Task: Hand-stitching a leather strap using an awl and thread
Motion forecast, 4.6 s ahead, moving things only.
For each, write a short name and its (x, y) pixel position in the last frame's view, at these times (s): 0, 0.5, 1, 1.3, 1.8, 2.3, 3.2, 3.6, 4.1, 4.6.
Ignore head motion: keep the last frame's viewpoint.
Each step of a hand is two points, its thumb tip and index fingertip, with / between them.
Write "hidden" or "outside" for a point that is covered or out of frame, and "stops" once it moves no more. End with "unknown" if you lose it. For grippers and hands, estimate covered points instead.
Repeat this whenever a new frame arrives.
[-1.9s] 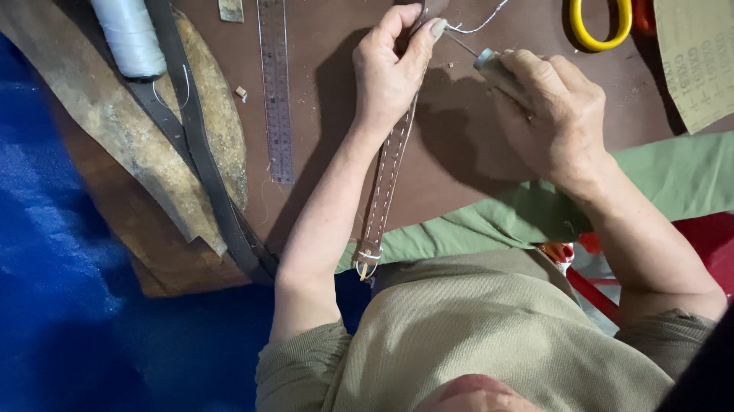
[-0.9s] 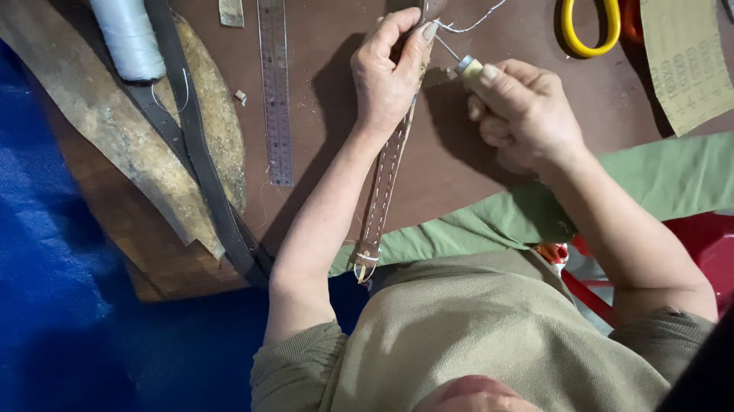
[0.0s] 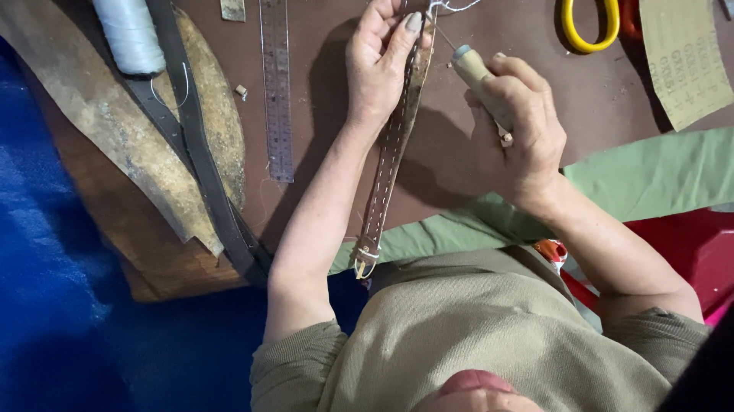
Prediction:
brown stitched leather strap with buckle: (391, 147) (392, 146) (387, 146) (387, 144) (392, 146) (391, 166) (385, 143) stops
wooden-handled awl: (473, 69) (385, 39) (310, 14) (314, 18) (319, 14) (401, 56) (451, 69) (464, 54) (458, 49) (450, 59)
white stitching thread: (459, 8) hidden hidden hidden (419, 16) (457, 24) hidden hidden (439, 4) (442, 5)
left hand: (417, 18)/(415, 11) (416, 27)/outside (384, 14)/(392, 7) (383, 15)/(390, 22) (398, 19)/(407, 28) (425, 43)/(431, 20) (386, 13)/(382, 9) (393, 15)/(394, 19) (391, 20)/(383, 12) (390, 20)/(384, 14)
right hand: (487, 98)/(491, 84) (410, 48)/(423, 35) unknown

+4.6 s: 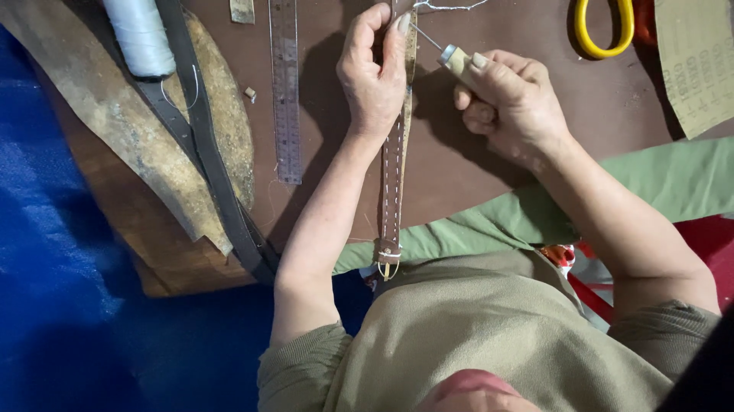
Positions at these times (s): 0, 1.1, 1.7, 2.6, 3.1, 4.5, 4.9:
brown stitched leather strap with buckle: (395, 144) (392, 148) (393, 151) (395, 148) (402, 150) (407, 155) (407, 156)
wooden-handled awl: (460, 64) (453, 61) (457, 69) (331, 74) (332, 76) (347, 80) (341, 74)
white stitching thread: (453, 8) (452, 12) (451, 13) (429, 21) (430, 24) hidden (432, 40)
left hand: (400, 24)/(394, 17) (398, 28)/(390, 25) (403, 32)/(397, 26) (404, 33)/(416, 26) (411, 42)/(409, 29) (422, 41)/(422, 36) (418, 42)/(420, 30)
right hand: (472, 60)/(468, 77) (457, 80)/(453, 69) (454, 77)/(463, 60) (446, 42)/(440, 49) (442, 23)/(442, 32) (441, 39)/(442, 35) (429, 52)/(444, 71)

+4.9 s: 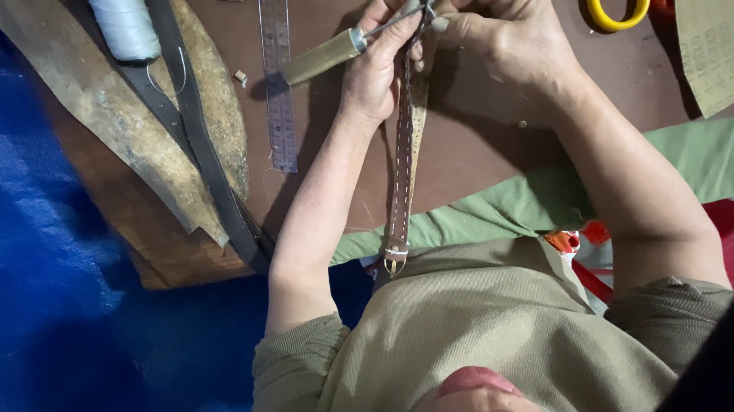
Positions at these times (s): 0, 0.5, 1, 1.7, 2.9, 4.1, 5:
brown stitched leather strap with buckle: (405, 140) (405, 140) (409, 137) (405, 139) (398, 140) (396, 137) (389, 139)
wooden-handled awl: (333, 53) (333, 49) (356, 71) (347, 73) (455, 62) (456, 61) (449, 63)
white stitching thread: (429, 9) hidden hidden hidden (455, 1) stops
left hand: (415, 15)/(416, 1) (425, 28)/(418, 17) (431, 14)/(427, 18) (414, 6)/(417, 4) (402, 11)/outside (399, 4)/outside outside
right hand: (426, 23)/(443, 43) (445, 24)/(463, 17) (471, 24)/(484, 36) (423, 19)/(433, 31) (441, 68)/(445, 53) (462, 57)/(446, 51) (443, 57)/(442, 55)

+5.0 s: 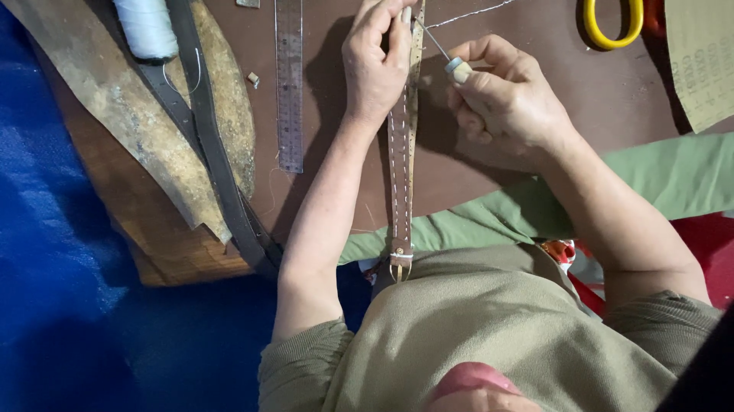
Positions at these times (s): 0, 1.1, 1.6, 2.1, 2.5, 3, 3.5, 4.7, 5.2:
wooden-handled awl: (461, 73) (468, 79) (460, 85) (451, 94) (451, 92) (456, 84) (463, 90) stops
left hand: (402, 13)/(409, 13) (413, 25)/(427, 2) (410, 30)/(402, 20) (411, 11)/(416, 2) (410, 13)/(413, 6) (411, 31)/(423, 10) (410, 31)/(426, 8) (404, 38)/(419, 13) (406, 33)/(421, 17)
right hand: (456, 67)/(454, 66) (468, 76)/(460, 70) (446, 93)/(457, 74) (441, 106)/(442, 78) (433, 104)/(447, 78) (447, 78)/(446, 91) (465, 83)/(439, 100) (453, 70)/(443, 78) (451, 76)/(443, 106)

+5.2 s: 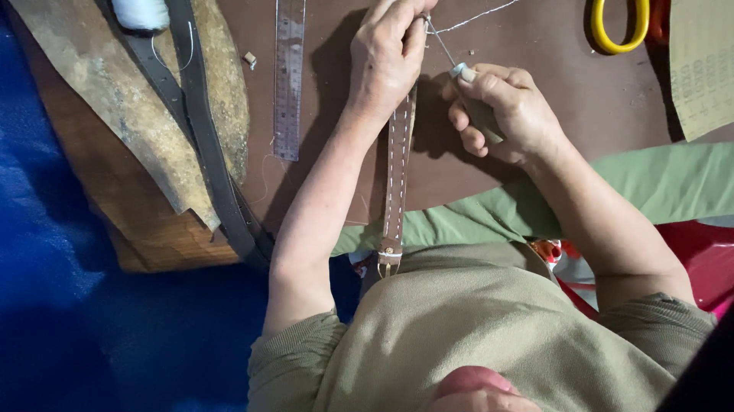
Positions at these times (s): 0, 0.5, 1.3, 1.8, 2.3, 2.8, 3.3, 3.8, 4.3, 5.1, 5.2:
wooden-handled awl: (467, 87) (460, 79) (464, 82) (462, 83) (464, 76) (462, 77) (486, 51) (461, 72) (470, 66) (471, 79) (466, 81)
white stitching thread: (475, 17) (471, 17) (465, 19) (469, 18) (475, 14) (482, 12) (496, 5) (499, 3) (497, 6) (489, 8) (486, 10)
left hand: (415, 21)/(432, 6) (410, 15)/(422, 11) (408, 13)/(395, 34) (408, 13)/(419, 12) (412, 23)/(428, 4) (409, 17)/outside (404, 8)/outside (400, 7)/outside (401, 7)/outside (418, 6)/outside (419, 7)/(425, 3)
right hand: (461, 70)/(450, 100) (451, 81)/(455, 91) (468, 53)/(457, 84) (452, 93)/(460, 78) (459, 65)/(461, 85) (458, 67)/(452, 89) (479, 46)/(513, 51) (462, 70)/(470, 96) (462, 75)/(473, 78) (458, 88)/(474, 61) (456, 94)/(472, 70)

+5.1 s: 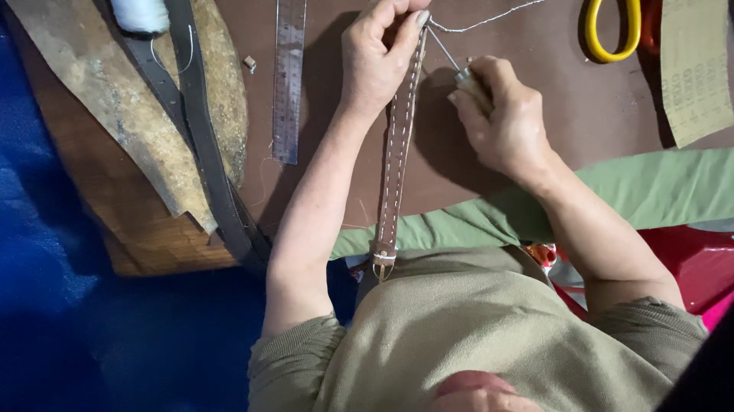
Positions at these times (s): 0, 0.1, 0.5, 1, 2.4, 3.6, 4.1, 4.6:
wooden-handled awl: (470, 87) (466, 89) (461, 89) (464, 91) (458, 93) (451, 100) (459, 91) (463, 98)
left hand: (419, 16)/(426, 8) (420, 17)/(427, 13) (419, 10)/(416, 24) (416, 28)/(428, 6) (415, 22)/(431, 9) stops
right hand: (458, 96)/(473, 69) (456, 102)/(471, 78) (451, 101)/(463, 84) (469, 70)/(467, 93) (450, 84)/(448, 106) (435, 107)/(438, 91) (444, 93)/(465, 94) (464, 71)/(449, 105)

